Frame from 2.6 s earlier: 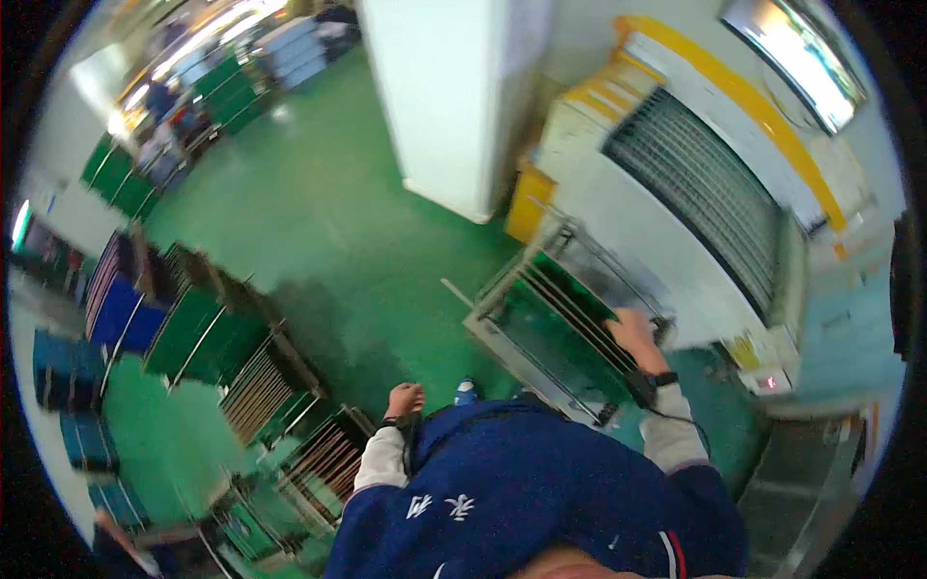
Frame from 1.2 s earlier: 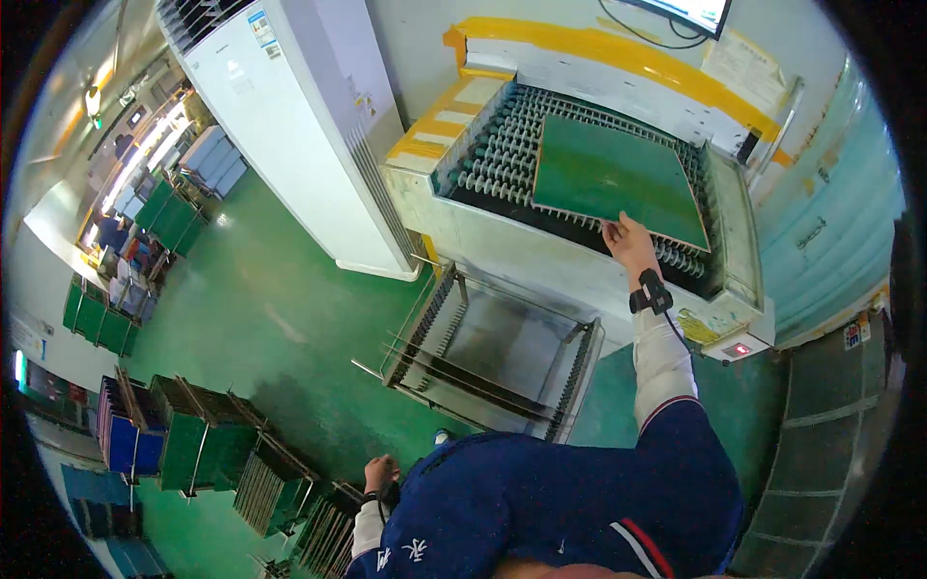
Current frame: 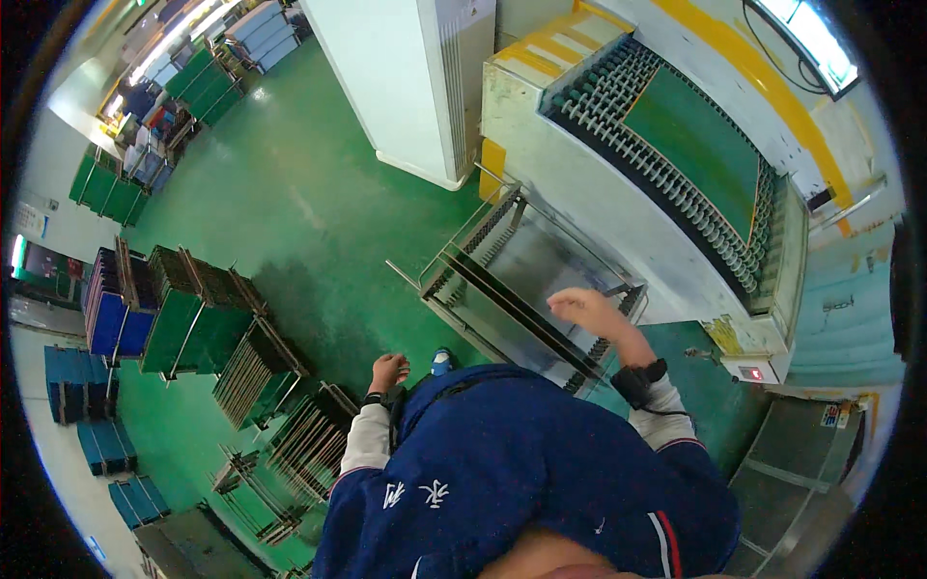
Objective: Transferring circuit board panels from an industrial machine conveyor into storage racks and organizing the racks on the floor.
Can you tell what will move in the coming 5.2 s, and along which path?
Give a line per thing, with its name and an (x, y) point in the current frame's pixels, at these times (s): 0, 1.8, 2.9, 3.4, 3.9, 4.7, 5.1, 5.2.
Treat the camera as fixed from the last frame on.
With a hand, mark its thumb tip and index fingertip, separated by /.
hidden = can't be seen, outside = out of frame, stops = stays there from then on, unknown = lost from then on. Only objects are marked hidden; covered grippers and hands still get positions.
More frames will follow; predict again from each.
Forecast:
green circuit board panel: (524, 307) (519, 283) stops
right hand: (559, 305)/(554, 301) (548, 315)/(558, 310) stops

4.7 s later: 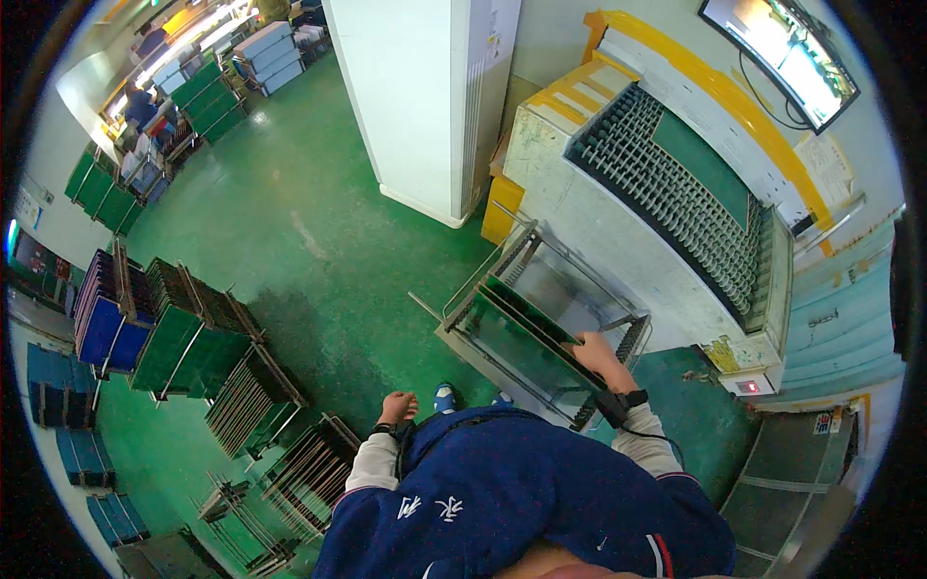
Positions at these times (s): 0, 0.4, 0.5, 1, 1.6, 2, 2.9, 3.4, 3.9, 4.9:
green circuit board panel: (537, 317) (537, 318) (537, 317) (536, 313) (537, 312) (537, 313) (537, 315) (538, 317) (569, 318) (716, 235)
right hand: (563, 345)/(573, 341) (562, 345)/(571, 344) (563, 346)/(572, 344) (562, 342)/(573, 341) (563, 343)/(573, 342) (563, 343)/(574, 340) (562, 343)/(572, 340) (566, 345)/(574, 341) (588, 342)/(599, 341) (718, 275)/(713, 280)

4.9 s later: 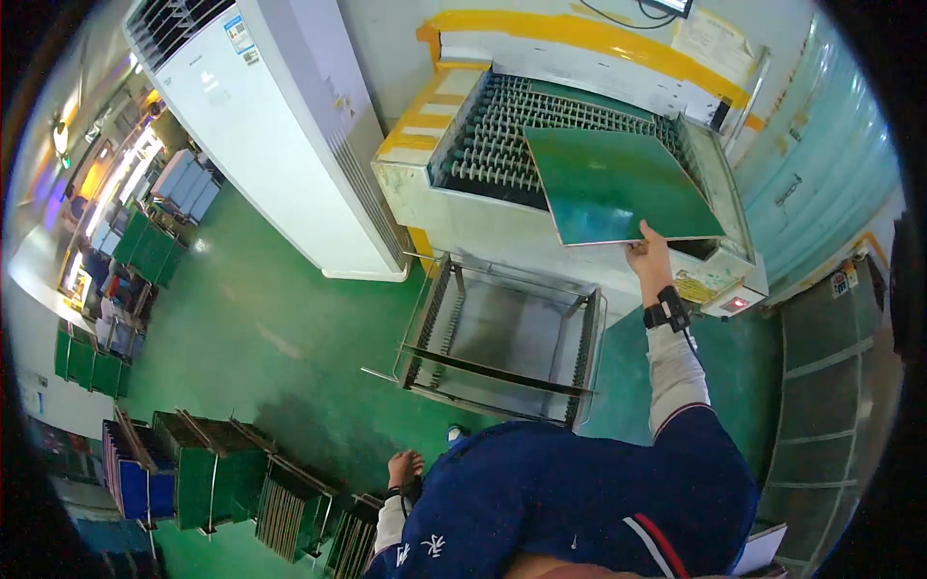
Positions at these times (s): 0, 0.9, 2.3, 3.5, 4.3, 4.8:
green circuit board panel: (620, 184) (610, 147) (585, 132) stops
right hand: (648, 220)/(645, 226) (590, 185)/(583, 190) (508, 382)/(512, 368) stops

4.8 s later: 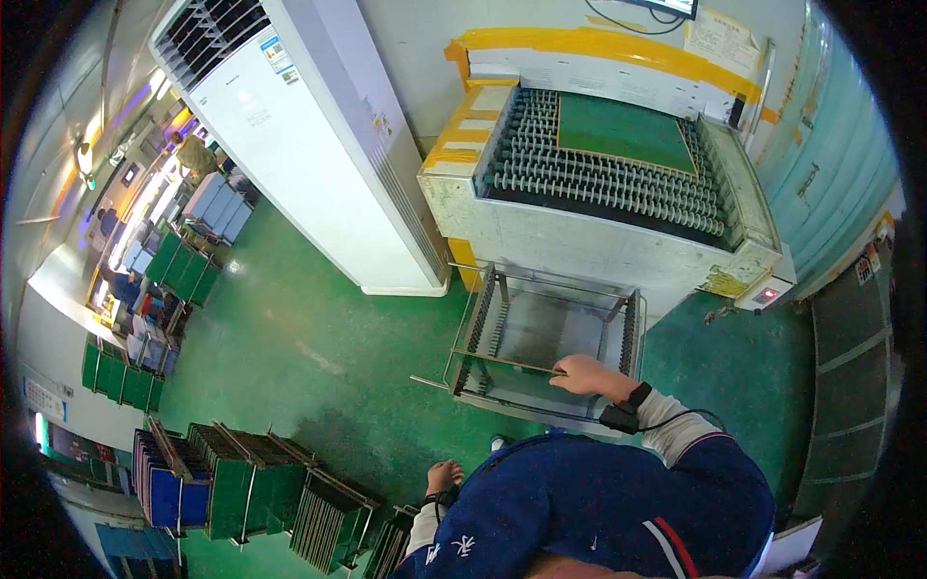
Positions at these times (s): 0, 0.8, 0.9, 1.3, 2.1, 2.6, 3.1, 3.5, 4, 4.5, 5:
green circuit board panel: (529, 369) (528, 367) (529, 367) (529, 368) (529, 367) (529, 369) (529, 370) (529, 366) (524, 377) (521, 377) (533, 346)
right hand: (552, 383)/(557, 374) (551, 381)/(556, 372) (552, 381)/(556, 372) (553, 381)/(558, 372) (553, 380)/(558, 370) (552, 382)/(558, 372) (551, 383)/(559, 376) (552, 381)/(562, 373) (555, 384)/(573, 377) (555, 384)/(572, 379) (599, 338)/(615, 332)

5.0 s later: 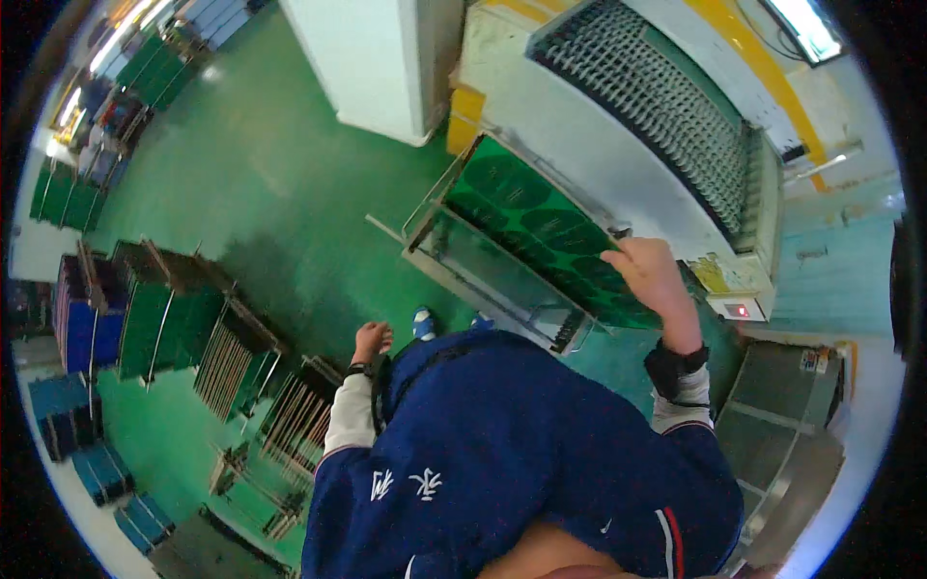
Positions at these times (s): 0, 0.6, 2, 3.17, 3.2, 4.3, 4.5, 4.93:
green circuit board panel: (547, 232) (722, 126) (723, 87) stops
green circuit board panel: (501, 268) (501, 268) (501, 268) (495, 255) stops
right hand: (609, 257)/(625, 260) (731, 204)/(729, 205) (647, 145)/(630, 149) (512, 275)/(520, 273) (512, 275)/(521, 273) (512, 270)/(519, 262) stops

